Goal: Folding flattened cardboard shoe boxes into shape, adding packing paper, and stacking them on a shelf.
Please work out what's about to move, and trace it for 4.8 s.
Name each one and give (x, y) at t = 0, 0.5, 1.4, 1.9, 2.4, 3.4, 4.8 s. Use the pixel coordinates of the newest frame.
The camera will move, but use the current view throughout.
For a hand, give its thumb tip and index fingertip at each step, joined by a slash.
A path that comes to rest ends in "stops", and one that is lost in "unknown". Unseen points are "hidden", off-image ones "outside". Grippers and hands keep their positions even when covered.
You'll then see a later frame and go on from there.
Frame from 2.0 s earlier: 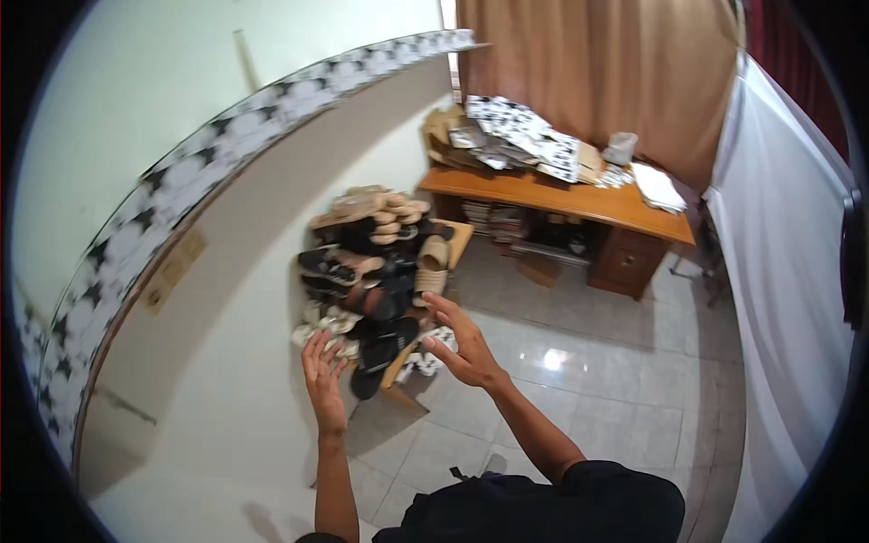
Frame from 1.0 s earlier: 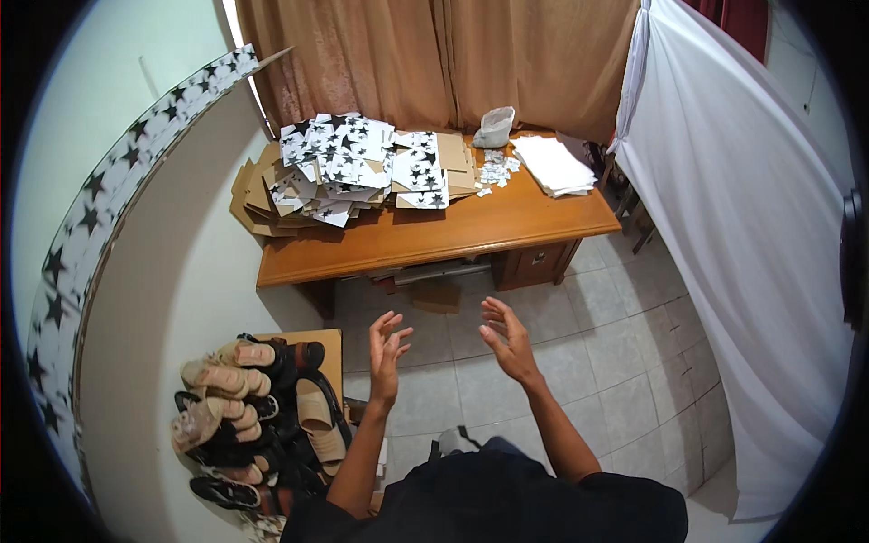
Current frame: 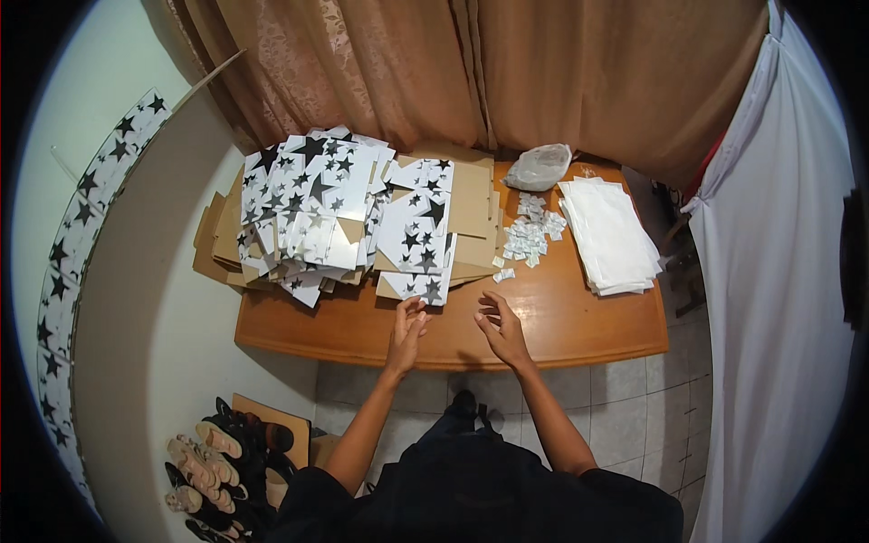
star-patterned cardboard shoe box: (414, 231) (414, 231) (408, 217) (431, 210) (463, 194) (584, 234) (548, 281)
left hand: (421, 313)/(418, 298) (427, 260)/(422, 253) (423, 254)/(416, 244) (397, 218)/(395, 216) (487, 200)/(481, 189) (541, 261)/(537, 234) (538, 307)/(523, 285)
right hand: (477, 314)/(485, 292) (450, 256)/(458, 243) (435, 240)/(437, 238) (471, 213)/(468, 206) (483, 242)/(511, 208) (620, 259)/(624, 257) (557, 324)/(561, 296)

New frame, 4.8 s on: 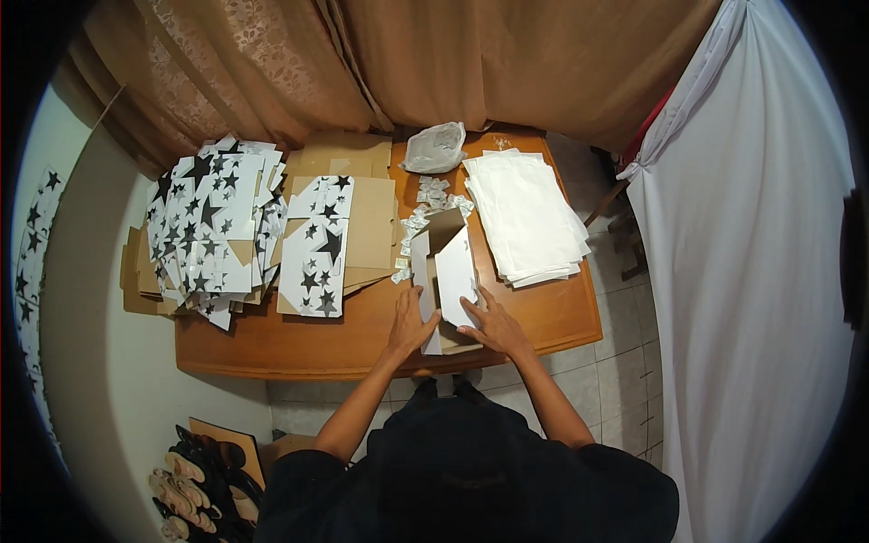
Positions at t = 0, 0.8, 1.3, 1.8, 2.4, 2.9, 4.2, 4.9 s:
star-patterned cardboard shoe box: (448, 282) (451, 277) (455, 282) (453, 280) (450, 280) (452, 294) (442, 309) (444, 308)
left hand: (438, 313)/(420, 289) (444, 301)/(451, 286) (449, 302)/(455, 291) (450, 311)/(454, 303) (449, 313)/(453, 303) (444, 322)/(438, 286) (436, 333)/(441, 299) (434, 333)/(439, 299)
right hand: (460, 330)/(464, 297) (465, 343)/(466, 325) (469, 340)/(480, 332) (468, 322)/(478, 314) (460, 319)/(475, 292) (458, 330)/(487, 290) (457, 274)/(446, 268) (457, 288)/(445, 279)

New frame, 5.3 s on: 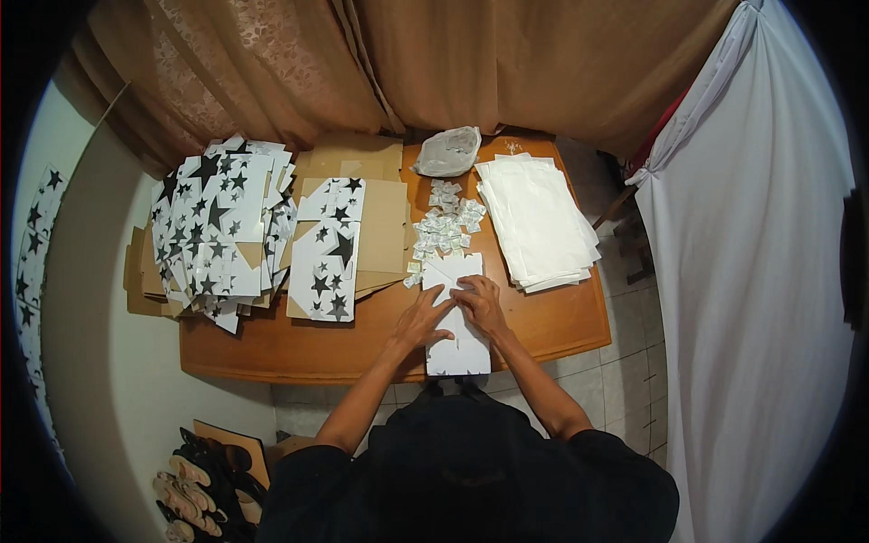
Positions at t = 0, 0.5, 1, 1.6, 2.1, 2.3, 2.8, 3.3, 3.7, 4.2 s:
star-patterned cardboard shoe box: (456, 315) (451, 316) (462, 273) (460, 279) (458, 294) (455, 294) (455, 292) (448, 293) (445, 295) (447, 287)
left hand: (449, 339)/(454, 302) (469, 285)/(441, 246) (438, 258)/(406, 226) (417, 321)/(396, 292) (419, 334)/(401, 308) (416, 335)/(401, 315) (413, 334)/(405, 316) (408, 333)/(399, 317) (403, 334)/(394, 319) (497, 282)/(489, 264)
right hand: (464, 303)/(457, 291) (480, 336)/(479, 357) (500, 301)/(505, 293) (505, 314)/(509, 311) (503, 328)/(520, 304) (497, 325)/(514, 303) (495, 324)/(513, 304) (491, 326)/(505, 308) (490, 327)/(503, 310) (550, 295)/(560, 280)

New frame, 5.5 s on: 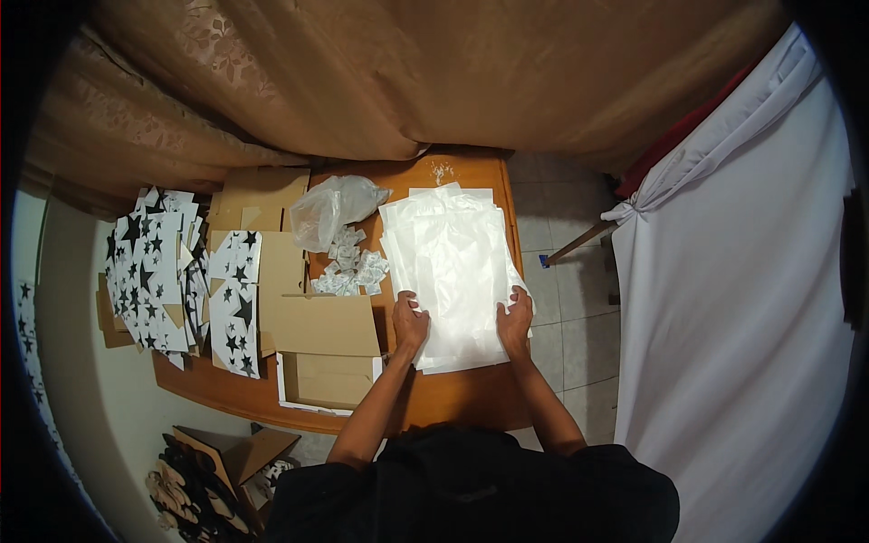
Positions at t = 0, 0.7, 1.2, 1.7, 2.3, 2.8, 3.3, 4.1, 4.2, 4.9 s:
white packing paper sheet: (458, 282) (467, 277) (371, 374) (304, 407) (329, 379) (326, 384) (338, 367) (353, 367) stops
left hand: (428, 313)/(415, 297) (420, 310)/(408, 295) (335, 339)/(264, 257) (267, 360)/(270, 353) (282, 356)/(285, 350) (284, 363)/(277, 354) (330, 384)/(325, 362) (340, 374)/(340, 357) (337, 369)/(342, 356) (333, 371)/(348, 347)
right hand: (500, 306)/(512, 291) (511, 306)/(504, 297) (461, 398)/(448, 397) (365, 397)/(361, 383) (402, 368)/(411, 365) (398, 370)/(407, 354) (361, 385)/(363, 362) (365, 377)/(377, 361) (371, 373)/(375, 358) (383, 367)/(383, 345)

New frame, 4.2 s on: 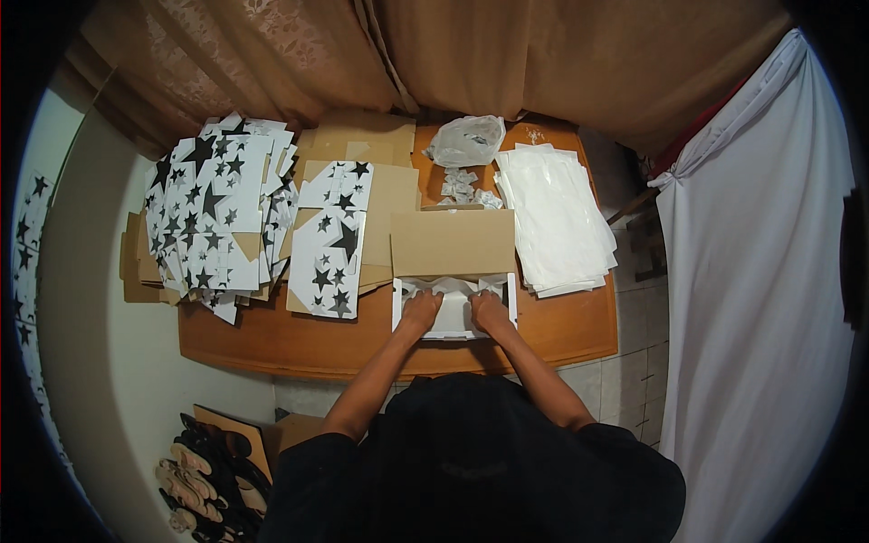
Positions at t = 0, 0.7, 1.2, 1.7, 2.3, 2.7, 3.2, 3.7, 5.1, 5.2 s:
star-patterned cardboard shoe box: (455, 274) (455, 274) (455, 274) (455, 274) (447, 286) (400, 312) (383, 316) stops
white packing paper sheet: (455, 305) (455, 311) (455, 313) (451, 310) (417, 338) stops
left hand: (431, 314)/(435, 300) (422, 319)/(441, 291) (421, 322)/(433, 290) (428, 318)/(430, 300) (399, 317)/(393, 307) (370, 354)/(361, 342) (356, 360)/(340, 349) (429, 299)/(422, 287) (478, 254)/(474, 252) (479, 255)/(475, 252)
right hand: (470, 314)/(471, 301) (479, 309)/(478, 288) (483, 311)/(481, 289) (472, 316)/(470, 305) (506, 295)/(512, 282) (470, 303)/(472, 286) (451, 302)/(454, 284) (492, 287)/(498, 274) (479, 254)/(486, 252) (478, 256)/(484, 254)

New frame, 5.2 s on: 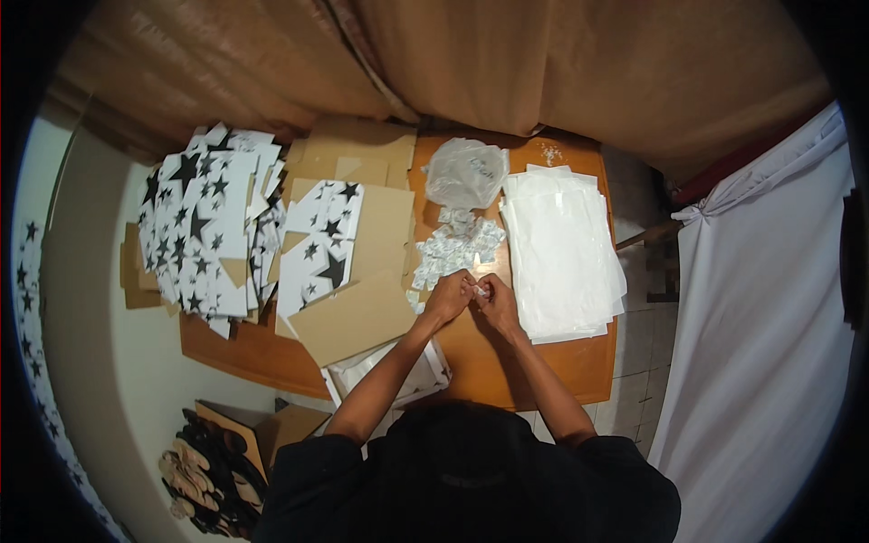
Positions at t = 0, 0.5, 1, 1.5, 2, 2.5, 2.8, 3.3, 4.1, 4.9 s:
star-patterned cardboard shoe box: (369, 348) (369, 348) (376, 345) (409, 328) (434, 322) (435, 322) (432, 338) (437, 366) (437, 347) (439, 347)
small silica gel packet: (478, 289) (415, 342) (438, 360) (438, 360) (438, 360) (438, 360) (438, 360) hidden hidden hidden
left hand: (474, 290)/(470, 286) (411, 341)/(409, 341) (354, 374)/(345, 364) (366, 366)/(355, 351) (382, 346)/(370, 329) (400, 268)/(390, 239) (403, 292)/(395, 274) (410, 370)/(406, 361) (423, 382)/(429, 372) (433, 384)/(431, 376)
right hand: (473, 292)/(480, 289) (419, 345)/(419, 334) (415, 357)/(406, 344) (473, 343)/(470, 328) (495, 335)/(494, 316) (450, 268)/(449, 229) (448, 282)/(450, 261) (465, 359)/(469, 351) (464, 381)/(462, 374) (455, 389)/(445, 379)

